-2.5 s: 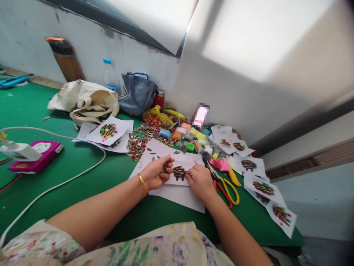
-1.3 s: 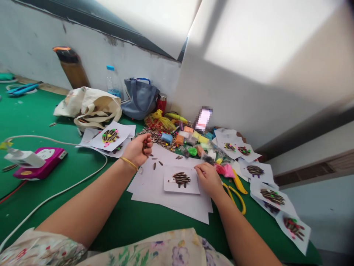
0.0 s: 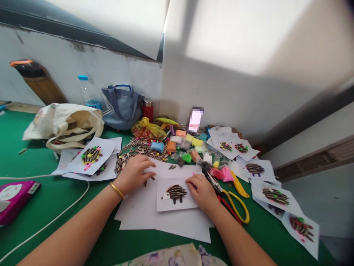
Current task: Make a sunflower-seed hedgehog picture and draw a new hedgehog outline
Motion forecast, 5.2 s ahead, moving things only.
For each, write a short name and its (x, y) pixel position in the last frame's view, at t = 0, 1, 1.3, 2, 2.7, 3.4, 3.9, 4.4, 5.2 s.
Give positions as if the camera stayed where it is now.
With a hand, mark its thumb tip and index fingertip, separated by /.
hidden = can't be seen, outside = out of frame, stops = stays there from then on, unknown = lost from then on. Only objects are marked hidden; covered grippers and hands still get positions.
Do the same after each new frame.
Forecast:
green clay in clear plastic bag: (186, 157) (186, 157) (186, 157) (180, 162) (174, 177) (175, 181) (175, 179) (174, 183) (176, 184)
left hand: (156, 172)/(155, 168) (170, 175)/(175, 168) (160, 163)/(163, 164) (162, 171)/(164, 171) (165, 176)/(169, 173) (169, 182)/(169, 180) (170, 179)/(172, 175) (171, 184)/(173, 183) (168, 184)/(171, 180)
right hand: (189, 183)/(185, 183) (187, 182)/(182, 178) (190, 179)/(186, 175) (187, 164)/(185, 163) (178, 182)/(171, 173) (176, 184)/(172, 179) (174, 187)/(173, 175) (175, 186)/(170, 181) (175, 187)/(172, 180)

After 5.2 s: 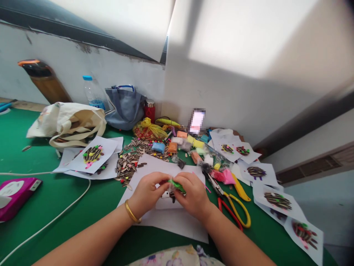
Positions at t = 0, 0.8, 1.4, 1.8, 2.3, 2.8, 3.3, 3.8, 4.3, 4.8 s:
green clay in clear plastic bag: (177, 185) (182, 188) (183, 189) (184, 188) (184, 188) (183, 185) (179, 183) (178, 179) (179, 175) (184, 170)
left hand: (169, 184)/(172, 180) (170, 187)/(175, 184) (171, 190)/(178, 185) (171, 190)/(177, 186) (173, 190)/(170, 189) (170, 185)/(176, 182) (168, 180)/(172, 177) (167, 178)/(168, 178) (166, 174)/(165, 166) (162, 169)/(163, 167)
right hand: (176, 188)/(173, 181) (178, 189)/(179, 186) (177, 189)/(180, 187) (178, 188)/(180, 187) (177, 186)/(180, 187) (178, 185)/(179, 184) (177, 188)/(178, 179) (177, 183)/(177, 175) (180, 178)/(179, 171) (184, 174)/(184, 167)

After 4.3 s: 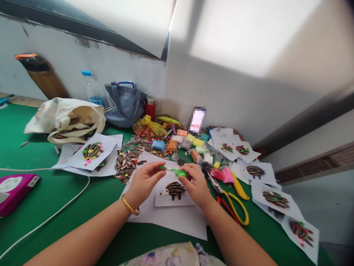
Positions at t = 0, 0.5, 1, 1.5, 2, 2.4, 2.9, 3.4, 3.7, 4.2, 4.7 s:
green clay in clear plastic bag: (179, 173) (184, 168) (188, 161) stops
small green clay piece: (163, 168) (162, 166) (160, 170) hidden hidden hidden (174, 185) (175, 183) (169, 191) (175, 183) hidden
left hand: (166, 172)/(165, 164) (161, 167)/(162, 164) (160, 165)/(161, 169) (176, 185)/(174, 173) (174, 184)/(173, 189) (175, 184)/(172, 193) (174, 180)/(173, 193) (171, 176)/(174, 186) (150, 159)/(171, 165) (173, 181)/(172, 186) (174, 182)/(172, 190)
right hand: (179, 176)/(178, 169) (183, 172)/(184, 165) (191, 168)/(188, 157) (172, 187)/(169, 185) (174, 187)/(171, 186) (175, 188)/(171, 185) (176, 188)/(172, 183) (178, 185)/(174, 181) (172, 193)/(165, 190) (174, 186)/(171, 180) (174, 185)/(171, 184)

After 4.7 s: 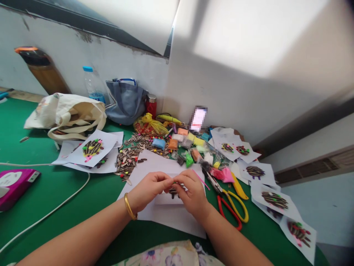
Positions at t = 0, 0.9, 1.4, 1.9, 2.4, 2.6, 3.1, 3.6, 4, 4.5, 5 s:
small green clay piece: hidden hidden hidden (166, 166) (163, 164) (160, 161) (164, 164) stops
left hand: (175, 180)/(172, 188) (175, 184)/(172, 188) (171, 174)/(172, 178) (152, 160)/(167, 162) (145, 158)/(164, 160) (143, 158)/(162, 158) (145, 158)/(164, 159) stops
right hand: (175, 184)/(171, 182) (177, 186)/(174, 187) (176, 184)/(172, 184) (161, 198)/(155, 197) (150, 213)/(147, 189) (151, 212)/(148, 190) (152, 211)/(151, 186) (154, 213)/(151, 190) (153, 214)/(151, 188) (153, 215)/(150, 192) (155, 208)/(154, 186)

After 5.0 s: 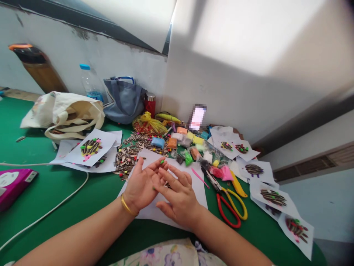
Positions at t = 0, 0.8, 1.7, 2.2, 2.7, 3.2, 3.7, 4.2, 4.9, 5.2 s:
left hand: (145, 157)/(164, 158) (149, 159)/(166, 160) (144, 155)/(160, 156) (168, 179)/(168, 178) (166, 183)/(166, 183) (166, 184)/(165, 184) (166, 183)/(165, 185) (166, 183)/(165, 185) (173, 179)/(172, 179) (173, 175)/(175, 184)
right hand: (155, 206)/(153, 185) (157, 201)/(151, 188) (175, 180)/(173, 180) (179, 177)/(177, 177) (177, 179)/(175, 180) (175, 181)/(173, 181) (173, 182)/(171, 183) (174, 181)/(172, 182) (175, 181)/(171, 177) (173, 186)/(170, 185)

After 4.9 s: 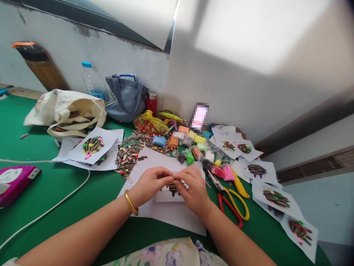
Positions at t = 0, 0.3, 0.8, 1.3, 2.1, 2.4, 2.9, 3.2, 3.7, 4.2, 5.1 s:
small green clay piece: hidden hidden hidden hidden hidden hidden hidden hidden (183, 176) (178, 187) (179, 187)
left hand: (174, 178)/(174, 179) (174, 174)/(176, 183) (149, 158)/(170, 163) (145, 156)/(165, 158) (145, 156)/(165, 157) (145, 156)/(165, 157) (147, 157)/(166, 157) (147, 157)/(167, 159) (170, 173)/(169, 172) (168, 186)/(170, 188) (169, 185)/(170, 186)
right hand: (176, 180)/(172, 176) (174, 185)/(172, 184) (159, 197)/(152, 194) (153, 213)/(149, 193) (156, 205)/(153, 187) (157, 203)/(154, 186) (158, 202)/(153, 185) (159, 200)/(153, 192) (184, 176)/(183, 175) (178, 186)/(179, 186) (182, 175)/(181, 177)

